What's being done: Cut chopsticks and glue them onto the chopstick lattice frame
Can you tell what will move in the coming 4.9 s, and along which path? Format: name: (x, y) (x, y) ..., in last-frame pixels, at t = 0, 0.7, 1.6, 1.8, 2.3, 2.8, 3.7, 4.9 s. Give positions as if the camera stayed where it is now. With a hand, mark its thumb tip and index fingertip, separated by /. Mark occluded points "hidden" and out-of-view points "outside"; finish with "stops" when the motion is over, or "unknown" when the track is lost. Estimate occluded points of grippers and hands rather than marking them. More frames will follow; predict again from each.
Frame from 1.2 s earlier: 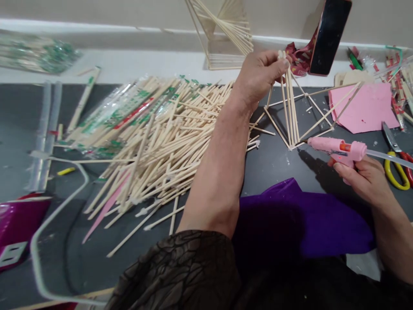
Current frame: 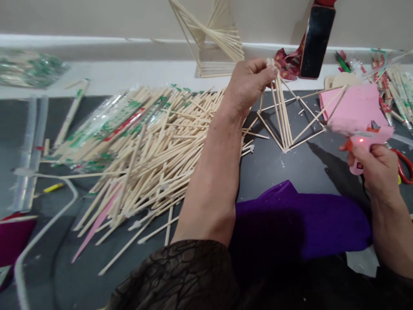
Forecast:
pink hot glue gun: (361, 135) (354, 128) (320, 146) stops
chopstick lattice frame: (294, 112) (300, 118) (290, 113) (291, 114) (289, 115) (284, 127) (274, 135) (277, 137)
left hand: (194, 77)/(198, 79) (198, 77)/(196, 79) (197, 78)/(197, 79) (197, 78)/(197, 80) (196, 77)/(197, 80) (195, 81)/(196, 78) (200, 84)/(193, 79) (199, 82)/(192, 79)
right hand: (266, 150)/(264, 157) (270, 127)/(271, 138) (209, 149)/(207, 152) (209, 149)/(208, 152) (209, 148)/(209, 153) (207, 149)/(206, 154) stops

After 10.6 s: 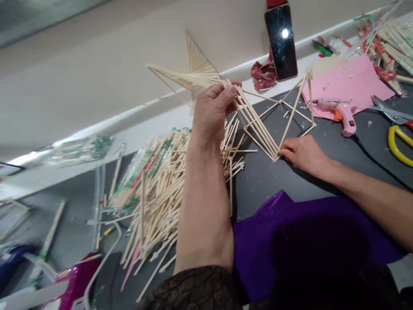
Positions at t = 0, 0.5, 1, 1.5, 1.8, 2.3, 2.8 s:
right hand: (197, 153)/(199, 159) (197, 153)/(199, 159) (199, 154)/(199, 156) (200, 153)/(201, 155) (201, 152)/(202, 155) (206, 146)/(207, 148) (210, 145)/(210, 147)

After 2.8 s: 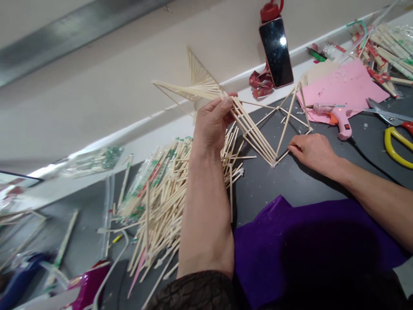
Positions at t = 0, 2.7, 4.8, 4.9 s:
chopstick lattice frame: (272, 125) (289, 121) (293, 93) (289, 94)
right hand: (208, 150)/(209, 151) (210, 150)/(211, 153) (176, 105)/(167, 97) (174, 105)/(165, 99)

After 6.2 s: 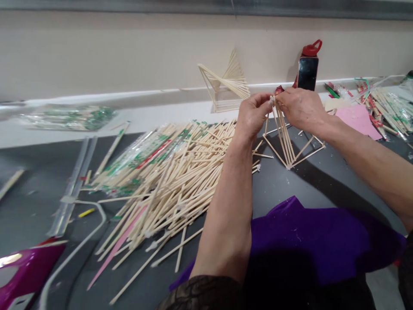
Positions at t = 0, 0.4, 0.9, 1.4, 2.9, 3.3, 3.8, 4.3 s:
chopstick lattice frame: (292, 133) (297, 135) (297, 138) (293, 140) (288, 142) (290, 141) (295, 138) (298, 134)
left hand: (191, 107)/(194, 103) (189, 109)/(186, 110) (193, 114)/(194, 116) (195, 116)/(197, 116) (207, 135)/(204, 131) (206, 132)/(204, 132) (208, 130)/(205, 131) (211, 138)/(210, 136)
right hand: (198, 107)/(196, 110) (254, 102)/(249, 102) (246, 123)/(240, 132) (242, 133)/(239, 143) (244, 135)/(242, 145) (242, 140)/(241, 145) (254, 135)/(254, 142) (211, 163)/(208, 161)

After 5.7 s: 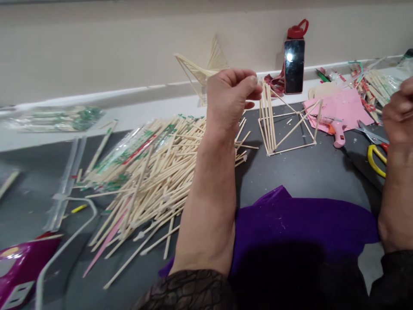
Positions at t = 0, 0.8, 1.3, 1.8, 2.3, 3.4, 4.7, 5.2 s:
purple cloth: (288, 231) (288, 231) (227, 212) (223, 198) (246, 194) (270, 201) stops
left hand: (176, 86)/(177, 85) (269, 262)/(262, 253) (198, 276)/(211, 249) (193, 261)/(187, 212) (191, 239)/(187, 202) (202, 131)/(204, 134) unknown
right hand: (308, 89)/(302, 105) (219, 162)/(221, 169) (197, 222)/(182, 213) (188, 215)/(174, 198) (185, 206)/(173, 190) (160, 206)/(158, 213) stops

